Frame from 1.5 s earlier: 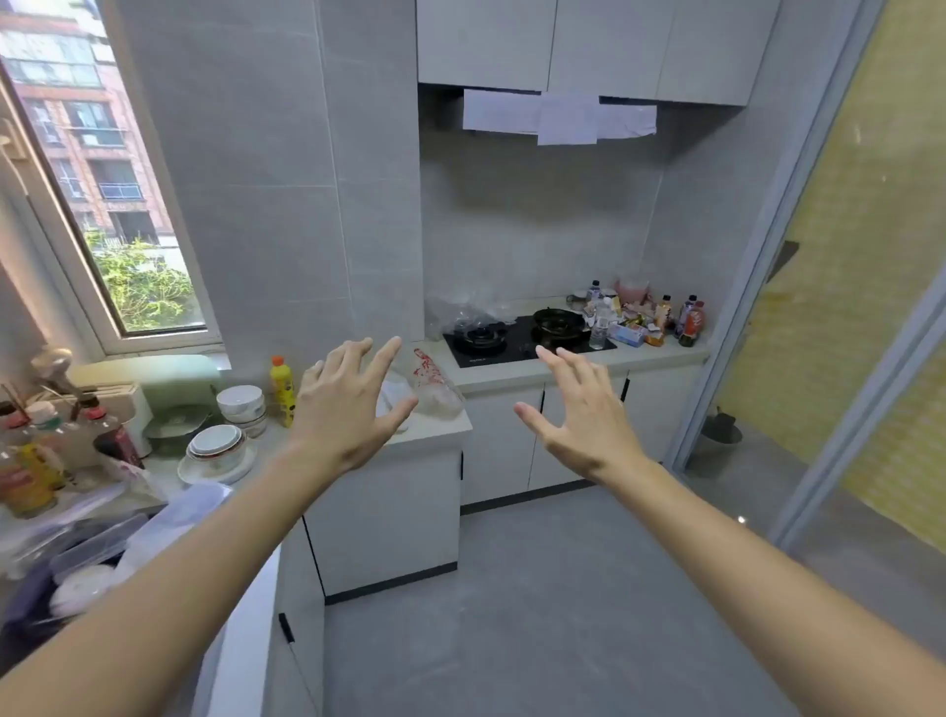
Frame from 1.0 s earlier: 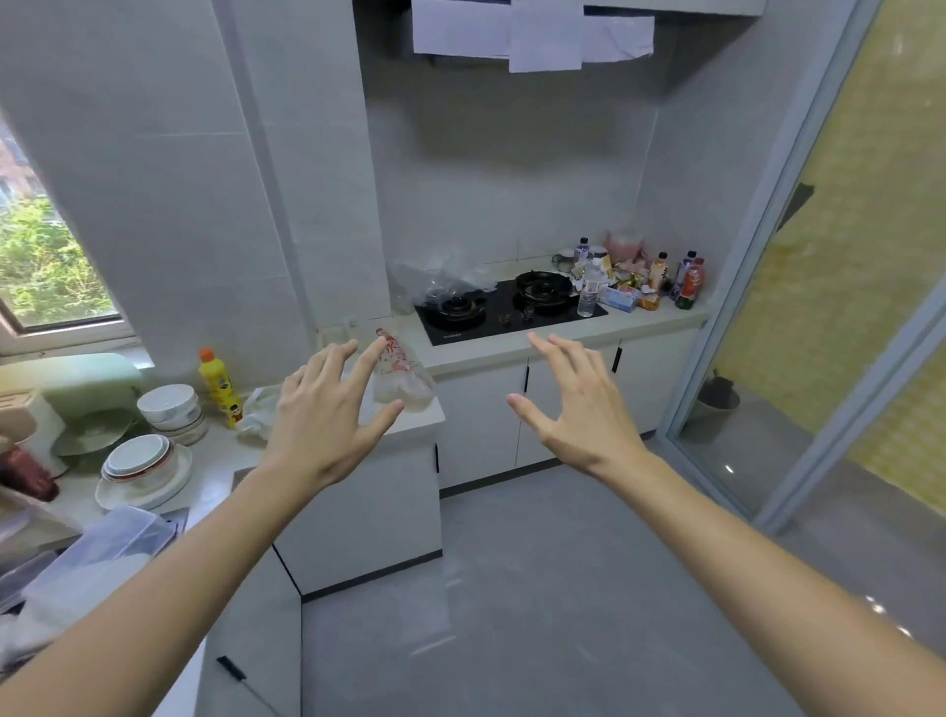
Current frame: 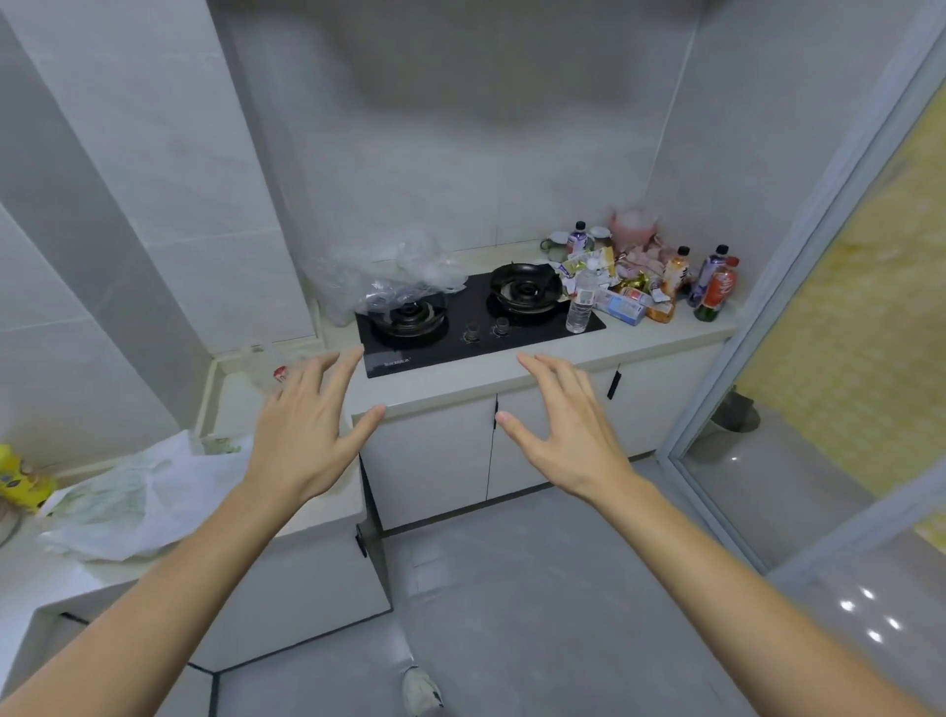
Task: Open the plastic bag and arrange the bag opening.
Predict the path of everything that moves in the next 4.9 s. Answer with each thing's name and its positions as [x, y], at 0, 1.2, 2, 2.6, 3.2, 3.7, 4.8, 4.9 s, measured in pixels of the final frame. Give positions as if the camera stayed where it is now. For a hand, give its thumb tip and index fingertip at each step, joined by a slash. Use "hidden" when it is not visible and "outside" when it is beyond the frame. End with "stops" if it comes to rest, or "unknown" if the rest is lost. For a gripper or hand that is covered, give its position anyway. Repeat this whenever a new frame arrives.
translucent plastic bag with red print: [278, 378] [278, 378] [302, 420] [348, 378] [372, 304] [377, 345] [391, 324] [393, 318]
left hand: [377, 402]/[355, 350] [289, 346]/[264, 337] [288, 349]/[281, 363] [313, 330]/[293, 332] [335, 303]/[291, 280] [331, 322]/[331, 320] [335, 299]/[321, 306] [336, 298]/[323, 292]
right hand: [503, 409]/[523, 351] [333, 350]/[330, 334] [319, 363]/[328, 363] [372, 319]/[376, 318] [427, 280]/[418, 282] [431, 309]/[417, 305] [461, 284]/[453, 285] [452, 285]/[441, 277]

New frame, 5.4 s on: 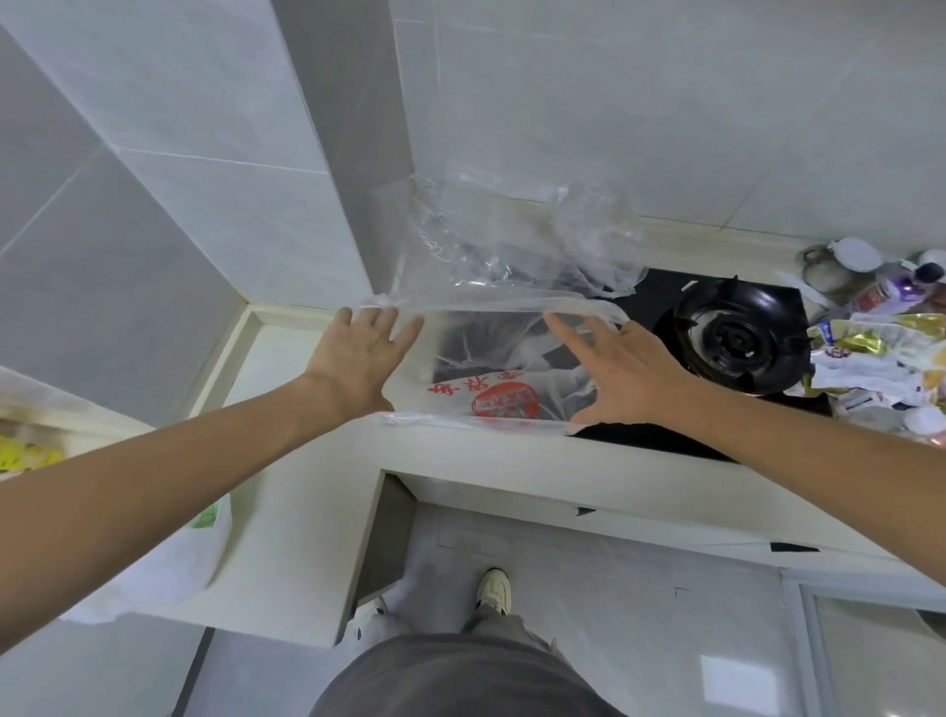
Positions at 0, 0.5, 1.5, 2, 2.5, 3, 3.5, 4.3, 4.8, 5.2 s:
translucent plastic bag with red print: [492, 377] [488, 377] [503, 415] [494, 411] [484, 418] [476, 419] [480, 432] [476, 434] [479, 426] [482, 425]
left hand: [394, 404]/[415, 311] [402, 402]/[399, 368] [435, 396]/[404, 381] [429, 408]/[446, 367] [420, 408]/[439, 403] [424, 426]/[429, 370] [408, 431]/[425, 400] [405, 442]/[430, 402] [412, 411]/[410, 389] [435, 422]/[411, 424]
right hand: [565, 422]/[551, 309] [563, 383]/[550, 344] [545, 419]/[561, 376] [543, 430]/[536, 380] [559, 412]/[526, 388] [522, 426]/[530, 380] [538, 450]/[522, 385] [539, 439]/[523, 407] [526, 440]/[521, 384] [527, 445]/[534, 396]

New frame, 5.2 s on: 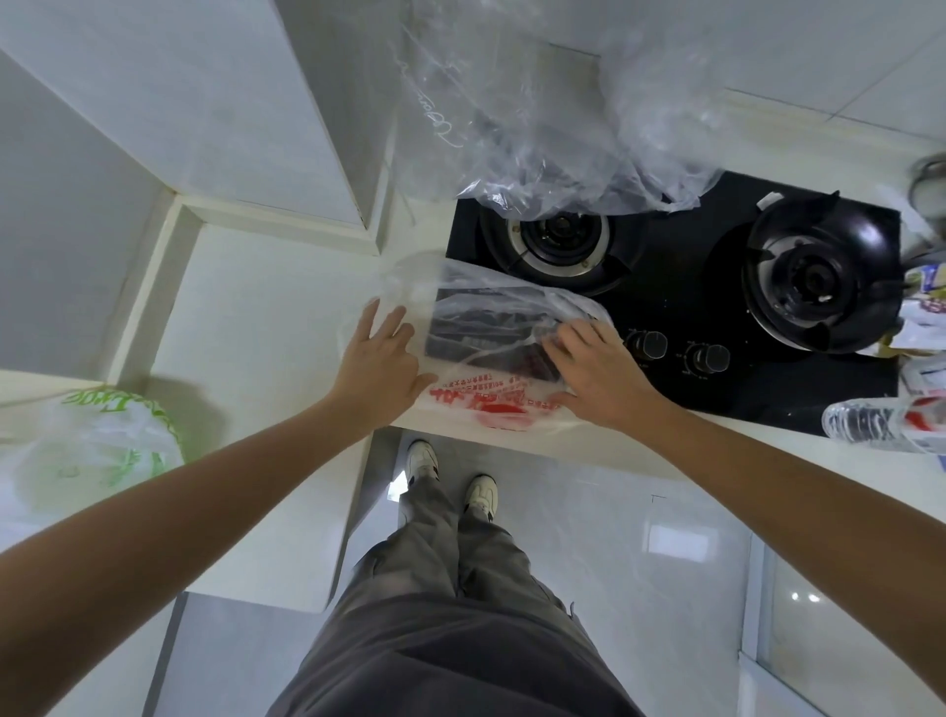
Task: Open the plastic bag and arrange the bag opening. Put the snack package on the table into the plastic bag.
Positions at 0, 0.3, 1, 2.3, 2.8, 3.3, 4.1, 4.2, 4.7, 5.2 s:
translucent plastic bag with red print: [485, 352] [481, 361] [486, 351] [452, 314] stops
left hand: [438, 376]/[407, 373] [422, 405]/[410, 353] [427, 384]/[426, 321] outside outside outside outside outside outside outside
right hand: [547, 403]/[561, 344] [546, 405]/[551, 336] [538, 393]/[544, 337] outside outside outside outside outside outside outside

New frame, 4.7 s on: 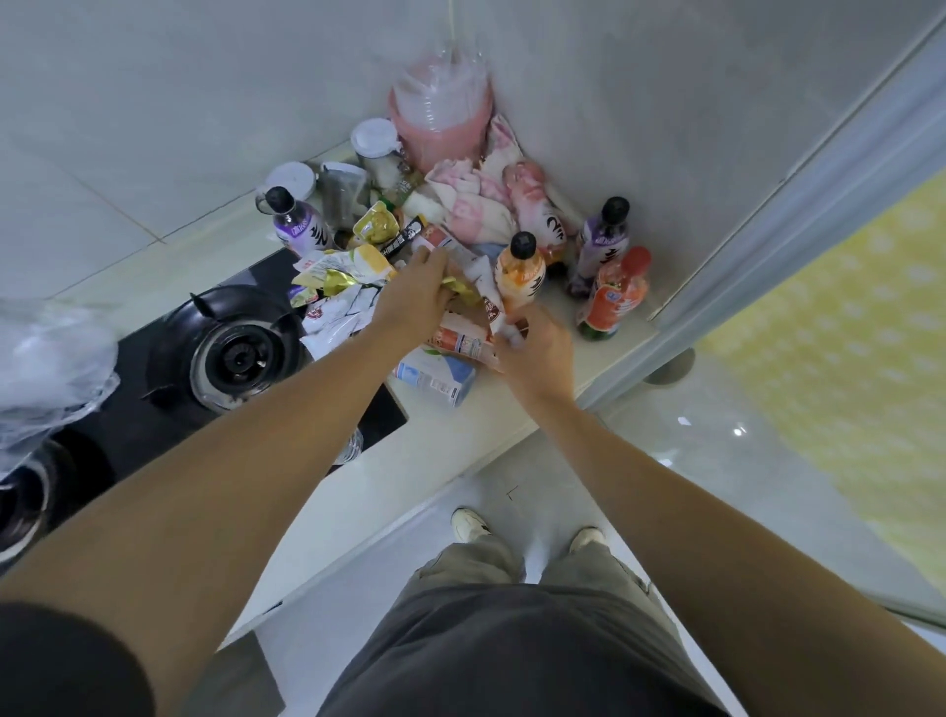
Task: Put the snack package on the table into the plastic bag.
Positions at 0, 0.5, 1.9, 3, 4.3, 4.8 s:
crumpled gold snack wrapper: [458, 290] [420, 380] outside outside stops
white snack wrapper with red logo: [494, 300] [468, 368] outside outside stops
small white snack wrapper: [343, 308] [343, 308] [343, 308] [343, 308] [348, 306] [327, 280]
left hand: [440, 290]/[442, 275] [399, 409]/[395, 401] outside [17, 585]/outside [336, 319]/[329, 305] [314, 294]/[312, 288]
right hand: [503, 340]/[507, 331] [495, 416]/[499, 399] outside [90, 567]/[76, 519] [354, 278]/[353, 258] [362, 263]/[375, 261]

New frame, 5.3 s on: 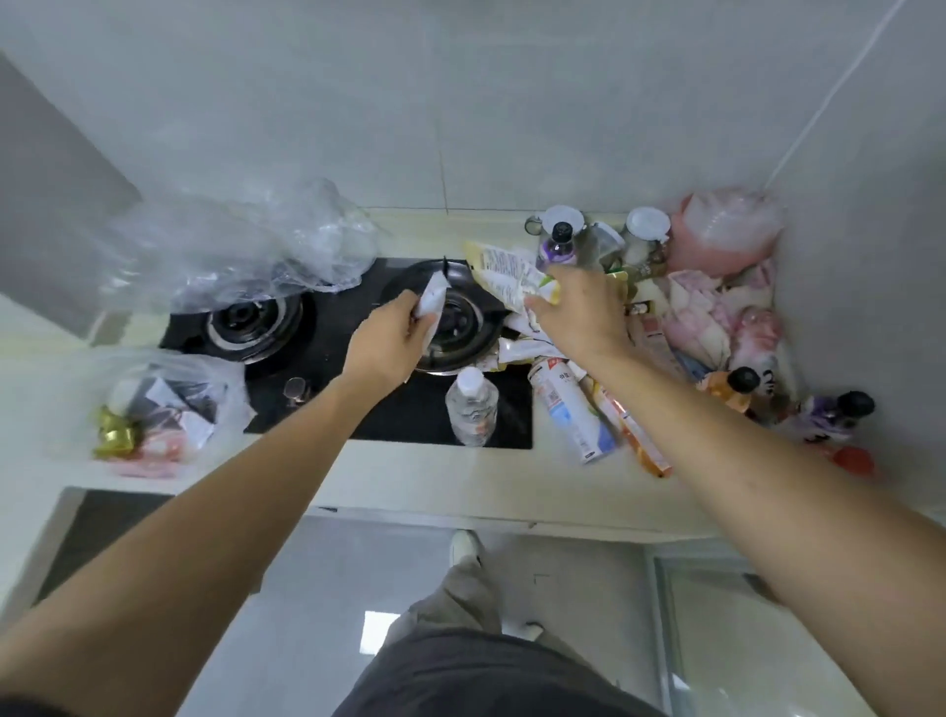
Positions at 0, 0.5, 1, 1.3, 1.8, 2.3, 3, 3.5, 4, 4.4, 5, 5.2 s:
yellow and white snack pouch: [511, 278] [258, 370] [150, 403] [148, 390] [162, 404] stops
small white snack wrapper: [432, 300] [180, 420] [104, 417] [118, 400] [101, 389] [122, 400] stops
clear water bottle with white cap: [471, 408] [471, 408] [471, 408] [471, 408] [471, 408] [471, 408] [478, 401] [494, 397] [606, 469] [700, 468] [691, 480] [703, 484]
orange drink bottle with black cap: [727, 389] [727, 389] [727, 389] [727, 389] [727, 389] [727, 389] [727, 389] [717, 398] [708, 407] [728, 413] [728, 427] [721, 420]
left hand: [428, 313]/[410, 326] [172, 437]/[155, 474] [66, 429]/[64, 449] [72, 395]/[71, 411] [103, 393]/[106, 395] [332, 404]/[330, 389] [500, 425]/[476, 382] [517, 409]/[499, 377] [651, 495]/[633, 458] [738, 501]/[723, 453] [719, 518]/[707, 446] [652, 454]/[635, 412]
right hand: [530, 295]/[544, 280] [278, 391]/[306, 382] [147, 412]/[157, 407] [129, 395]/[148, 392] [163, 390]/[174, 374] [358, 390]/[369, 362] [577, 395]/[590, 378] [677, 388]/[706, 369] [736, 418]/[737, 378] [761, 429]/[760, 390] [721, 372]/[729, 366] [673, 351]/[673, 338]

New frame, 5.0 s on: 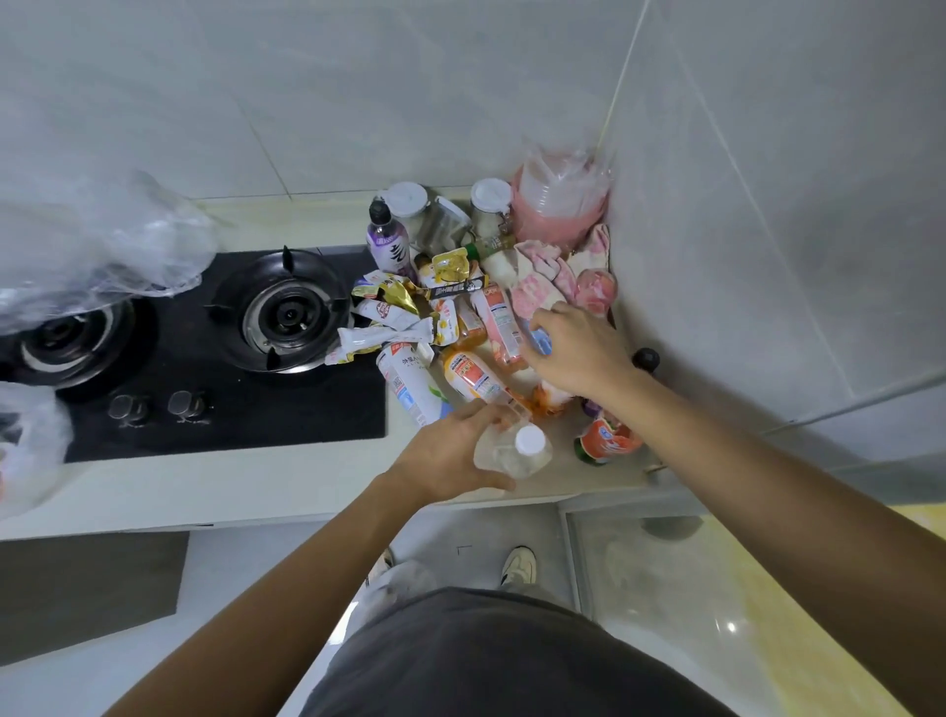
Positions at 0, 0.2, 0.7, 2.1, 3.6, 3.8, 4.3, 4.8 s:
long white snack wrapper: [384, 336] [384, 336] [405, 332] [161, 432] outside outside hidden hidden
black stick snack wrapper: [457, 288] [457, 288] [443, 291] [250, 391] outside outside outside hidden
left hand: [519, 486]/[515, 417] [461, 432]/[451, 391] [384, 335]/[378, 316] [107, 472]/[98, 487] outside [33, 415]/[27, 382] [330, 331]/[324, 302] [400, 310]/[409, 281]
right hand: [522, 344]/[536, 335] [481, 327]/[486, 313] [449, 299]/[451, 277] [228, 419]/[238, 407] outside/[13, 399] [91, 389]/[115, 357] [376, 300]/[391, 276] [450, 296]/[450, 257]

